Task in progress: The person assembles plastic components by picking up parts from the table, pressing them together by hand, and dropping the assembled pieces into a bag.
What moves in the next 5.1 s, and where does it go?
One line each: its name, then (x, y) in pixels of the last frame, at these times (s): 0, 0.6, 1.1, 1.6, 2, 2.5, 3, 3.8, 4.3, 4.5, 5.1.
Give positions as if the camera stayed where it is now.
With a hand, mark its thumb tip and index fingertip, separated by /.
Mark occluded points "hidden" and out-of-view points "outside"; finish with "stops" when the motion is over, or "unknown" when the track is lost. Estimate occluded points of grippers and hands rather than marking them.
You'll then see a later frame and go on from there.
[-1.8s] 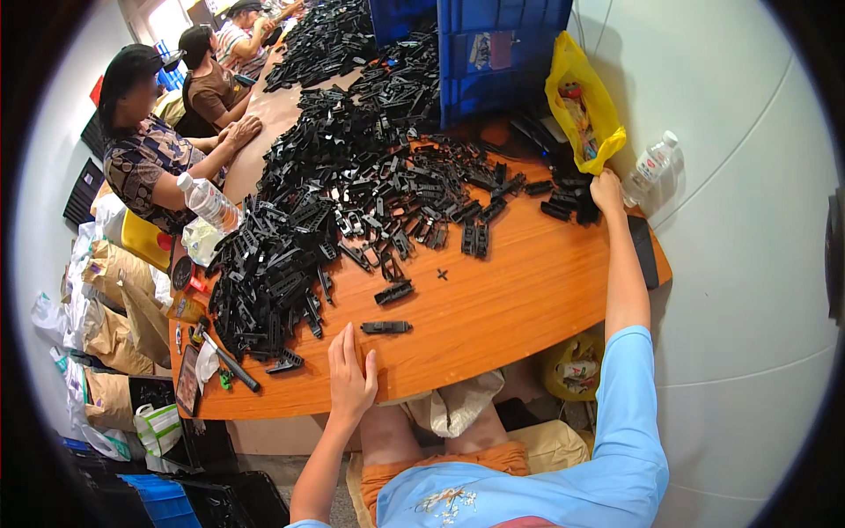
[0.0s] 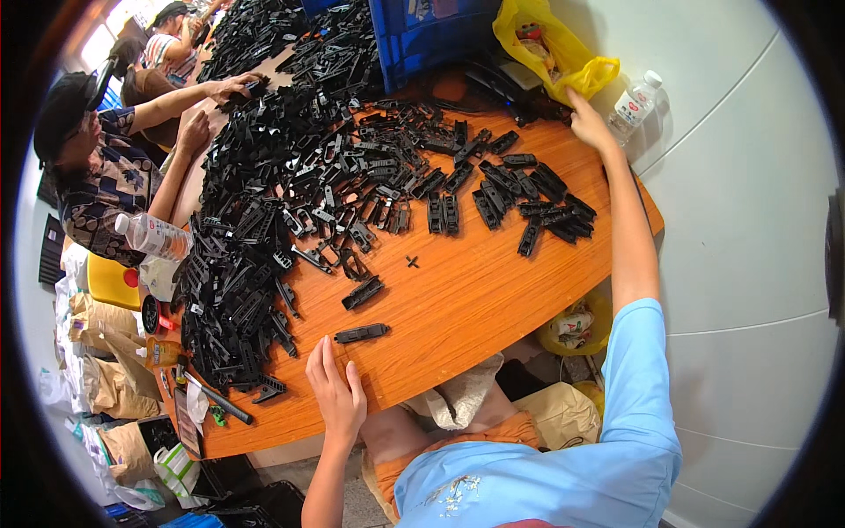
black charging cable: hidden hidden hidden hidden hidden (511, 115) (514, 116) (461, 115) (485, 112) stops
black plastic clip cover: (450, 215) (450, 215) (450, 215) (450, 215) (450, 215) (450, 215) (450, 215) (450, 215) (450, 215) (450, 215) (452, 245)
right hand: (570, 117)/(561, 93) (565, 130)/(562, 114) (537, 131)/(533, 111) (529, 126)/(529, 115) (529, 120)/(531, 102) (523, 123)/(526, 111) (509, 119)/(526, 118) (467, 132)/(469, 113) (490, 166)/(492, 148) (470, 171)/(470, 148) (443, 256)/(441, 221)

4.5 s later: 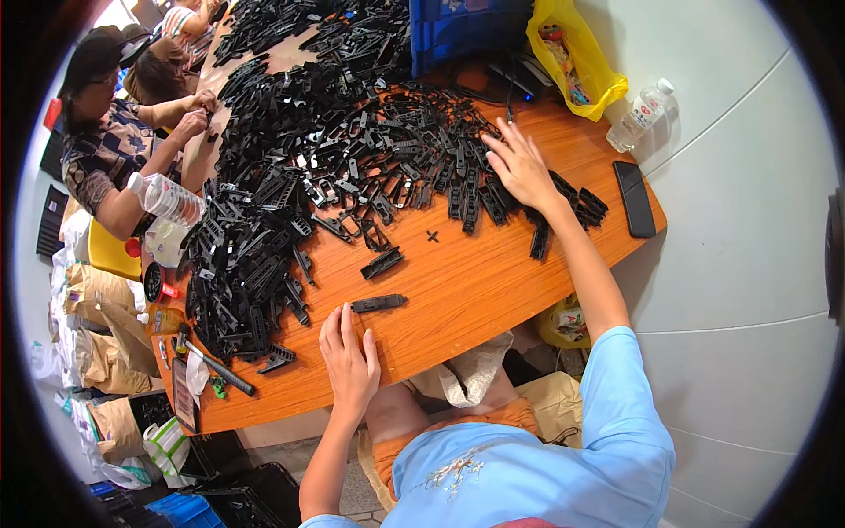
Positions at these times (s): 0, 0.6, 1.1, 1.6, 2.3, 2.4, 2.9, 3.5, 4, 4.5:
long black plastic clip base: (378, 304) (378, 304) (385, 305) (397, 323) (394, 327) (399, 329) (391, 331) hidden hidden hidden
black plastic clip cover: (470, 211) (473, 220) (476, 228) (479, 232) (477, 259) (477, 265) (411, 311) hidden hidden hidden
left hand: (366, 335)/(344, 307) (369, 323)/(347, 297) (382, 304)/(368, 274) (390, 324)/(382, 300) (389, 328)/(381, 301) (391, 329)/(384, 303) (395, 331)/(373, 295) (388, 297)/(379, 281) (386, 305)/(372, 286) (387, 315)/(370, 295)
right hand: (491, 156)/(491, 135) (459, 235)/(460, 201) (469, 261)/(478, 238) (470, 254)/(479, 229) (497, 266)/(474, 252) (492, 272)/(467, 261) (419, 331)/(408, 306) (414, 335)/(399, 316) (412, 340)/(401, 320) (416, 345)/(402, 327)

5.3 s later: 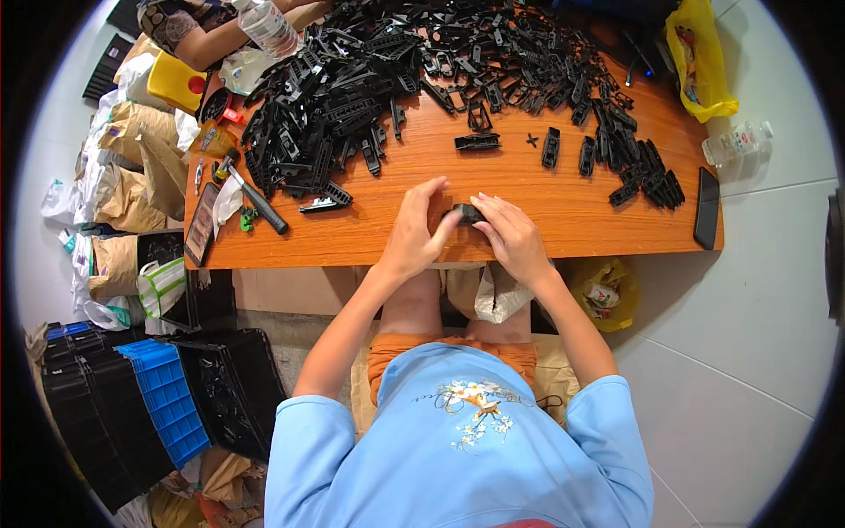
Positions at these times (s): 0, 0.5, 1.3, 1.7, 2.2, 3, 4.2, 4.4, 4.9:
left hand: (450, 214)/(441, 179) (454, 221)/(450, 185) (463, 172)/(459, 176) (456, 185)/(457, 178) (460, 192)/(460, 178) (464, 190)/(463, 174) (456, 221)/(445, 177) (459, 222)/(447, 176) (450, 213)/(453, 180)
right hand: (476, 227)/(477, 202) (478, 220)/(475, 197) (481, 231)/(474, 212) (485, 234)/(473, 214) (484, 239)/(472, 218) (485, 233)/(474, 215) (483, 222)/(482, 200) (490, 219)/(488, 197) (487, 227)/(482, 203)

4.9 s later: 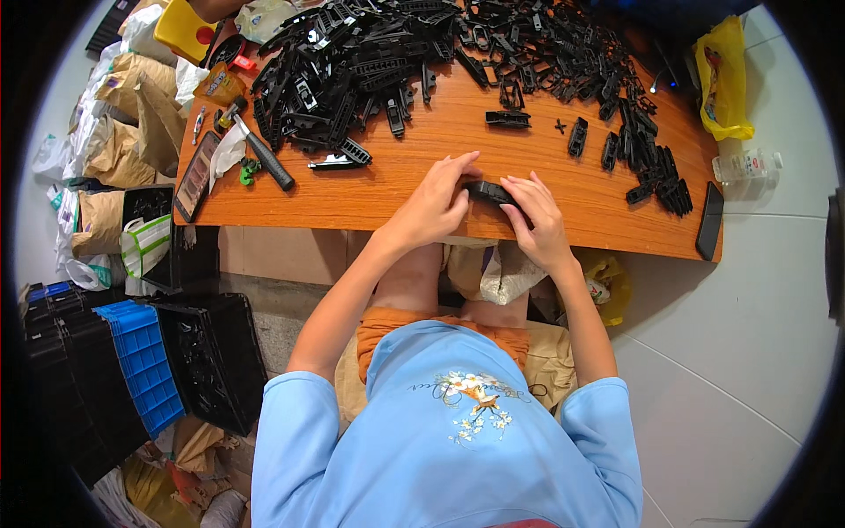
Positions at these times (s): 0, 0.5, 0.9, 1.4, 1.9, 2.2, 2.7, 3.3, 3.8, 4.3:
long black plastic clip base: (485, 193) (487, 203) (487, 205) (487, 207) (564, 266) (520, 274) hidden hidden hidden hidden
black plastic clip cover: (495, 193) (491, 203) (491, 205) (490, 207) (567, 265) (524, 276) hidden hidden hidden hidden
long black plastic clip base: (334, 164) (334, 164) (334, 164) (334, 164) (334, 164) (334, 164) (334, 164) (373, 172) (404, 180) (451, 190)
long black plastic clip base: (355, 152) (355, 152) (355, 152) (355, 152) (355, 152) (355, 152) (355, 152) (361, 154) (430, 158) (488, 164)
white woven sack: (496, 272) (496, 272) (496, 272) (496, 272) (508, 276) (489, 274) (482, 290) (476, 281) stops
left hand: (468, 188)/(476, 156) (486, 149)/(478, 148) (485, 160)/(480, 157) (487, 154)/(480, 150) (474, 261)/(489, 243) (438, 285)/(453, 276) (411, 314)/(429, 301) (347, 168)/(349, 154) (388, 185)/(390, 180) (438, 196)/(437, 180)
right hand: (504, 207)/(503, 182) (492, 212)/(492, 186) (491, 220)/(492, 195) (494, 214)/(493, 189) (578, 273)/(575, 260) (518, 276)/(527, 255) (518, 343)/(503, 334) (378, 173)/(360, 143) (439, 192)/(437, 177) (508, 195)/(503, 175)

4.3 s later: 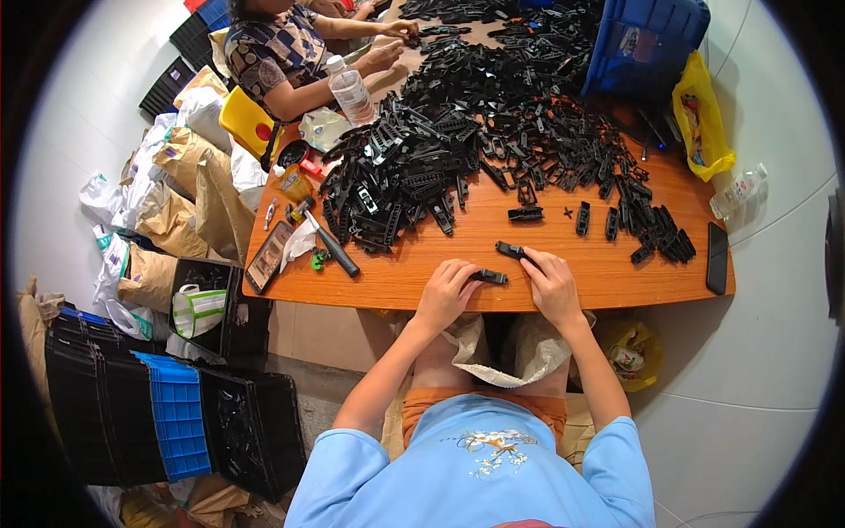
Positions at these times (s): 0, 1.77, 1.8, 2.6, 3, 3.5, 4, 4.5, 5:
black plastic clip cover: (524, 214) (560, 244) (559, 247) (523, 244) (508, 247) (510, 249) (509, 253) (510, 251) (513, 245)
long black plastic clip base: (486, 276) (506, 273) stops
left hand: (476, 282)/(474, 269) (488, 281)/(487, 244) (488, 281)/(487, 245) (502, 255)/(507, 220) (498, 255)/(501, 220) (496, 222)/(494, 218) (497, 230)/(495, 222) (497, 231)/(495, 221) (495, 222)/(489, 219)
right hand: (533, 276)/(527, 260) (553, 257)/(563, 247) (551, 261)/(562, 251) (537, 257)/(535, 231) (519, 259)/(512, 236) (517, 257)/(510, 235) (516, 260)/(509, 240) (516, 257)/(511, 238) (523, 253)/(520, 235)

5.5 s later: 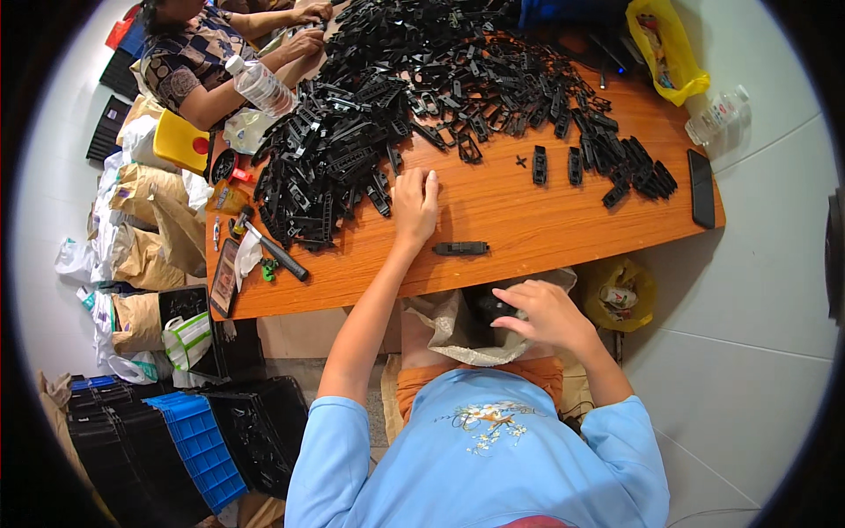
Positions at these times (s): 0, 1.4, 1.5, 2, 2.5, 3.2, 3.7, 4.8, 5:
black plastic clip cover: (540, 165) (501, 216) (480, 228) (476, 234) (475, 240) (481, 243) stops
long black plastic clip base: (461, 248) (475, 231) (470, 234) (467, 238) (467, 242) (475, 246) (481, 249) stops
left hand: (433, 174)/(431, 180) (465, 241)/(467, 222) (463, 242)/(465, 225) (466, 243)/(464, 229) (460, 234)/(462, 219) (469, 192)/(465, 195) (468, 204)/(465, 200) stops
right hand: (503, 313)/(499, 292) (510, 228)/(511, 204) (495, 235)/(493, 212) (493, 242)/(485, 222) (501, 248)/(483, 228) (496, 249)/(480, 231) (488, 257)/(482, 236) stops

